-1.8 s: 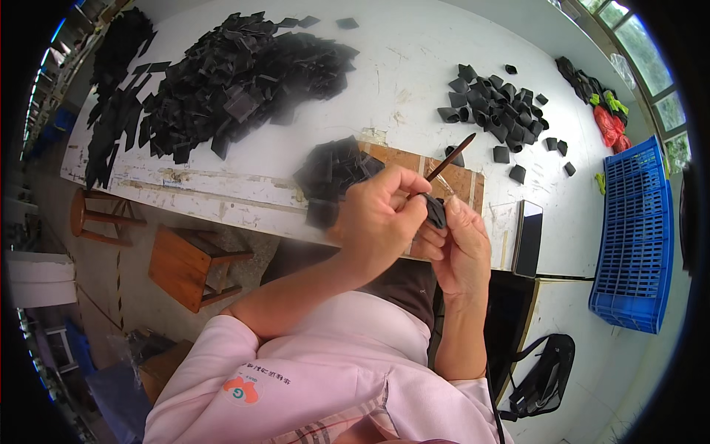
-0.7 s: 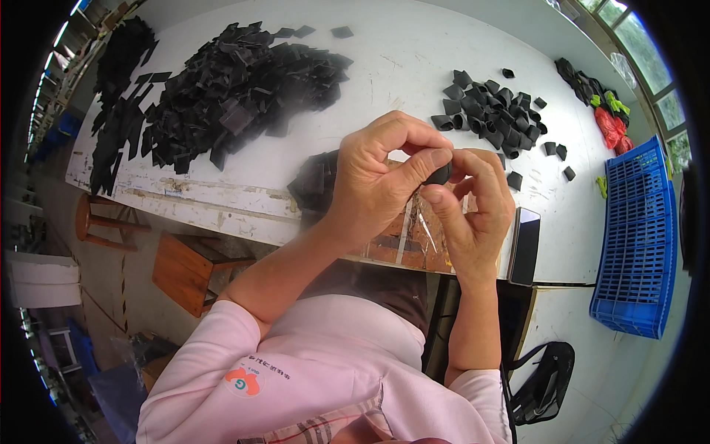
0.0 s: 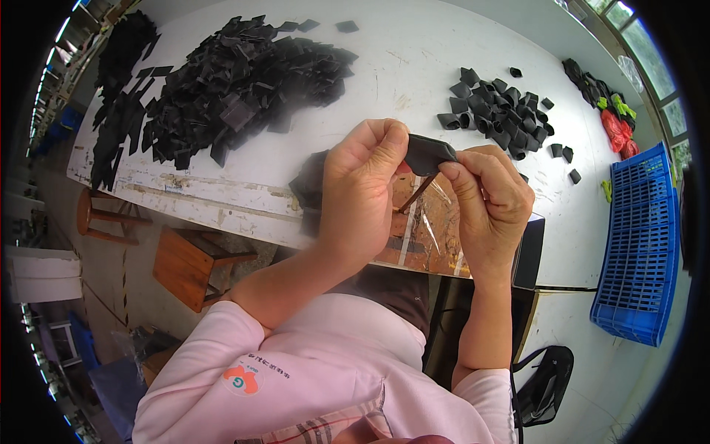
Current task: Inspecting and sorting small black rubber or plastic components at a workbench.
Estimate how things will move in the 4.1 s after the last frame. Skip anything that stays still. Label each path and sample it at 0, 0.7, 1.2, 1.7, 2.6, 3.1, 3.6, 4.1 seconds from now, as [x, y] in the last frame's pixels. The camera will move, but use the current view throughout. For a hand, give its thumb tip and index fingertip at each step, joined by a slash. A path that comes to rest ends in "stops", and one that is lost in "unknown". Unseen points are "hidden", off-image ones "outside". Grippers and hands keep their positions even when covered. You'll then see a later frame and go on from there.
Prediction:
small black fabric sleeve: [428, 154] [479, 144] hidden hidden hidden hidden hidden hidden
small black fabric sleeve: hidden hidden hidden [381, 189] [384, 195] [430, 192] [445, 170] [429, 145]
left hand: [393, 129]/[409, 136] [392, 162]/[383, 166] [324, 178]/[320, 177] [349, 199]/[354, 188] [373, 199]/[373, 185] [409, 180]/[416, 162] [437, 149]/[439, 111] [401, 120]/[409, 118]
right hand: [446, 168]/[454, 166] [489, 143]/[471, 144] [414, 211]/[404, 219] [389, 188]/[377, 185] [390, 203]/[394, 202] [451, 177]/[441, 203] [472, 159]/[470, 161] [442, 168]/[459, 165]

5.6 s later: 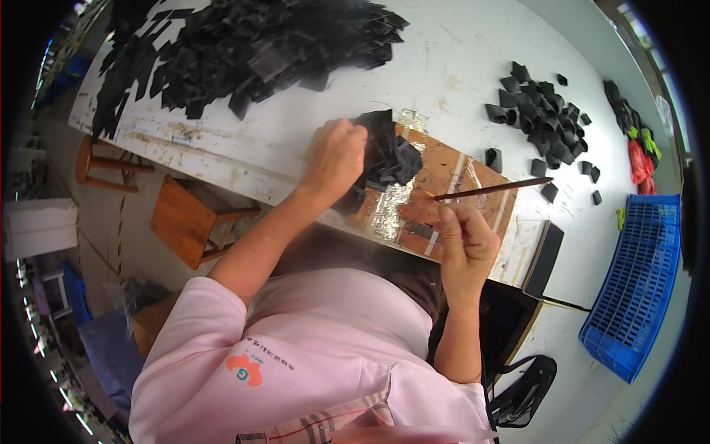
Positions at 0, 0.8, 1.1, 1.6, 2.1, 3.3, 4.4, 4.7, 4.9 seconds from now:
small black fabric sleeve: hidden [441, 197] [456, 193] [500, 204] [509, 178] [522, 182] [510, 172] [509, 158] [504, 171]
left hand: [362, 143]/[359, 137] [432, 200]/[426, 199] [440, 182]/[433, 168] [486, 190]/[494, 177] [495, 183]/[511, 156] [527, 186]/[541, 171] [492, 139]/[497, 136] [481, 124]/[499, 130] [483, 148]/[495, 149]
right hand: [446, 211]/[441, 215] [447, 204]/[457, 194] [455, 205]/[462, 200] [529, 199]/[512, 214] [533, 169]/[510, 187] [504, 186]/[518, 176] [524, 191]/[522, 174] [521, 178]/[524, 164] [500, 176]/[503, 168]

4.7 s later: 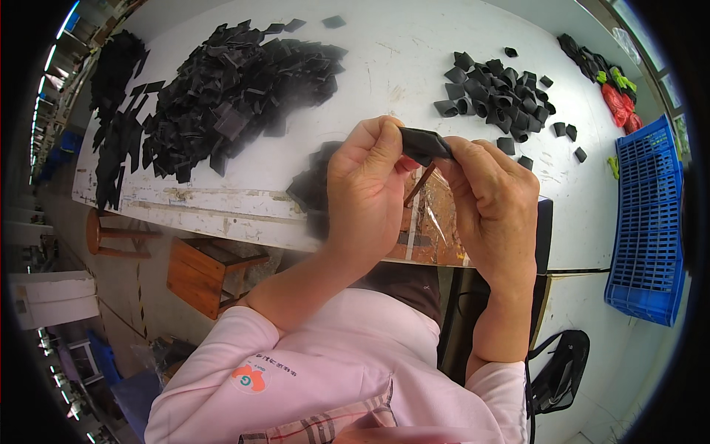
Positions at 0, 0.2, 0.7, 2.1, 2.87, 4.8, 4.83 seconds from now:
small black fabric sleeve: [424, 145] [425, 159] [431, 155] [389, 242] [392, 241] hidden hidden
left hand: [381, 126]/[404, 124] [388, 146]/[404, 142] [432, 154]/[433, 148] [383, 247]/[383, 238] [381, 241]/[371, 227] [417, 221]/[417, 217] [416, 220]/[416, 217]
right hand: [447, 159]/[446, 145] [428, 165]/[430, 156] [443, 170]/[439, 155] [406, 256]/[408, 250] [400, 245]/[404, 247] [438, 203]/[441, 201] [436, 204]/[442, 201]

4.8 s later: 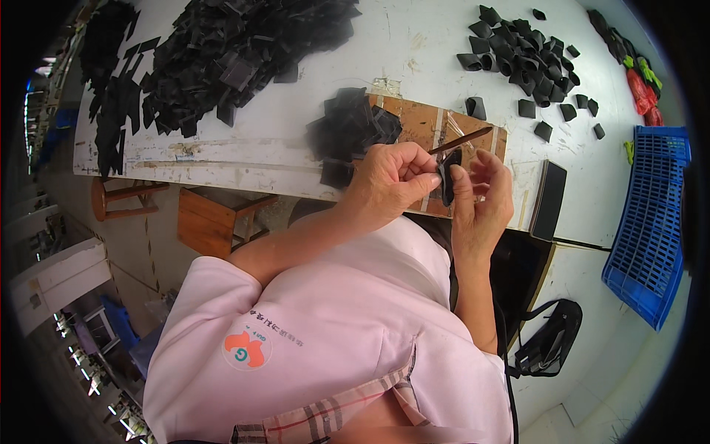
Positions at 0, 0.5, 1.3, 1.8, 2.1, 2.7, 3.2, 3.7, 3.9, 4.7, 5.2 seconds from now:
small black fabric sleeve: [448, 175] [448, 166] [462, 143] [461, 139] [471, 149] [456, 131] [463, 138] [460, 135] [494, 129] hidden hidden
left hand: [438, 180]/[437, 176] [434, 159]/[433, 146] [436, 122]/[448, 109] [445, 123]/[455, 100] [474, 141]/[482, 114] [434, 116]/[431, 109] [442, 133]/[435, 126] [461, 140]/[460, 118] [400, 113]/[398, 100] [319, 156]/[313, 139] [317, 147]/[318, 144]
right hand: [459, 166]/[464, 162] [451, 168]/[458, 163] [481, 112]/[470, 141] [478, 117]/[469, 138] [451, 157]/[485, 130] [467, 145]/[476, 126] [466, 145]/[469, 130] [470, 153]/[476, 140] [519, 125]/[510, 109] [391, 183]/[393, 186] [388, 185]/[389, 185]

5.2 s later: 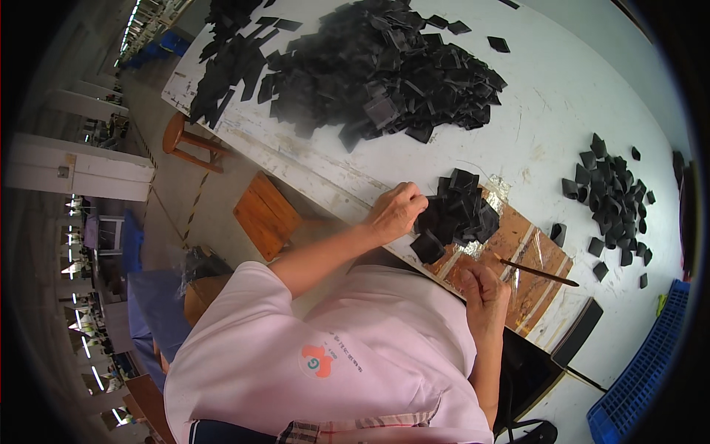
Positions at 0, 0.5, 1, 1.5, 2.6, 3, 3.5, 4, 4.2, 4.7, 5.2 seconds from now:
small black fabric sleeve: hidden [459, 245] [502, 294] [514, 285] [547, 270] [555, 276] [550, 271] [572, 271] [651, 253] hidden hidden
left hand: [417, 209]/[420, 208] [448, 247]/[454, 248] [500, 281]/[504, 279] [506, 291]/[507, 285] [538, 257]/[552, 252] [560, 278]/[578, 259] [545, 250]/[547, 250] [517, 244]/[514, 241] [433, 184]/[432, 165] [469, 251]/[479, 246] [484, 268]/[482, 265]
right hand: [468, 275]/[467, 274] [470, 273]/[493, 253] [521, 291]/[525, 282] [508, 296]/[522, 289] [571, 254]/[556, 273] [549, 290]/[577, 273] [550, 277]/[558, 274] [579, 276]/[578, 269] [611, 270]/[596, 259] [495, 251]/[478, 242] [497, 267]/[500, 255]

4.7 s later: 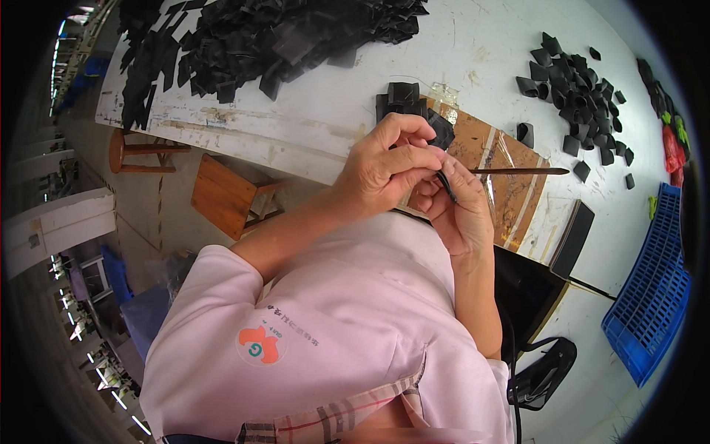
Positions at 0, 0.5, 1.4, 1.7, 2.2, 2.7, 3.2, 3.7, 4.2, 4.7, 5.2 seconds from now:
small black fabric sleeve: [445, 183] [454, 195] [488, 193] [503, 187] [531, 169] [546, 182] [530, 164] [547, 171] [533, 159] [590, 164] [594, 176]
left hand: [423, 164]/[432, 155] [445, 180]/[443, 177] [478, 191]/[485, 177] [489, 169]/[499, 162] [511, 145]/[525, 140] [543, 178]/[561, 159] [515, 141]/[528, 134] [537, 164]/[547, 158] [511, 147]/[511, 146] [401, 88]/[399, 74] [570, 162]/[580, 156]
right hand: [454, 159]/[432, 154] [462, 177]/[462, 163] [499, 198]/[493, 195] [527, 185]/[512, 201] [553, 154]/[535, 177] [543, 185]/[561, 166] [535, 173]/[546, 177] [531, 174]/[537, 163] [535, 166]/[541, 161] [593, 176]/[579, 175] [579, 187]/[584, 173]

